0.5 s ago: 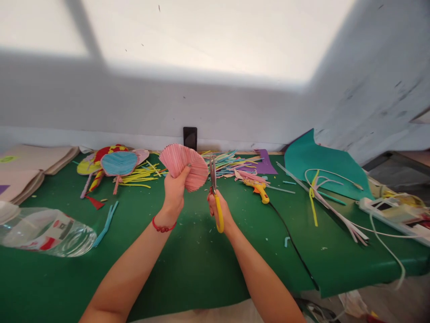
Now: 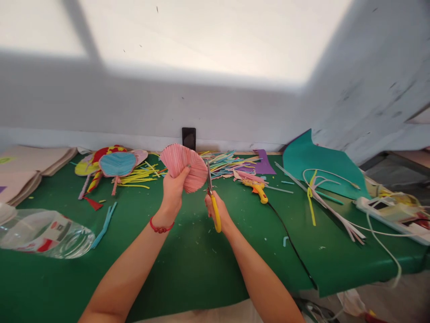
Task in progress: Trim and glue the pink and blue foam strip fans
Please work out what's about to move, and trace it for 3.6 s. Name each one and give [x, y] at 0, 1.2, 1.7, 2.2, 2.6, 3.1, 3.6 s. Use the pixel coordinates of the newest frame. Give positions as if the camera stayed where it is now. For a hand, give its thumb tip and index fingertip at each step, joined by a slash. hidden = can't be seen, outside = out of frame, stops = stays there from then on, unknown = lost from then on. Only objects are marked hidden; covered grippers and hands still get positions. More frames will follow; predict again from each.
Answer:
pink foam strip fan: [185, 166] [191, 169] [213, 178] [216, 184] [206, 173] stops
scissors with yellow and red handles: [212, 193] [216, 189] [238, 182] [245, 182] [244, 182] [243, 181] [240, 182]
left hand: [191, 166]/[187, 165] [195, 169]/[189, 166] [204, 174]/[204, 173] [210, 190]/[210, 187] [201, 180]/[201, 175] stops
right hand: [205, 196]/[207, 202] [210, 193]/[211, 201] [221, 187]/[224, 182] [228, 184]/[233, 182] [230, 182]/[231, 182] [228, 183]/[230, 183] [227, 183]/[229, 185]

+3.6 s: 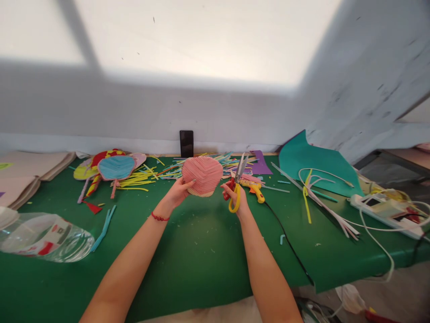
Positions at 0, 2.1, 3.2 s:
pink foam strip fan: [202, 175] [202, 191] [200, 186]
left hand: [196, 182]/[197, 176] outside [198, 179]/[198, 176]
right hand: [224, 184]/[226, 185] [213, 190]/[218, 183] [218, 187]/[222, 188]

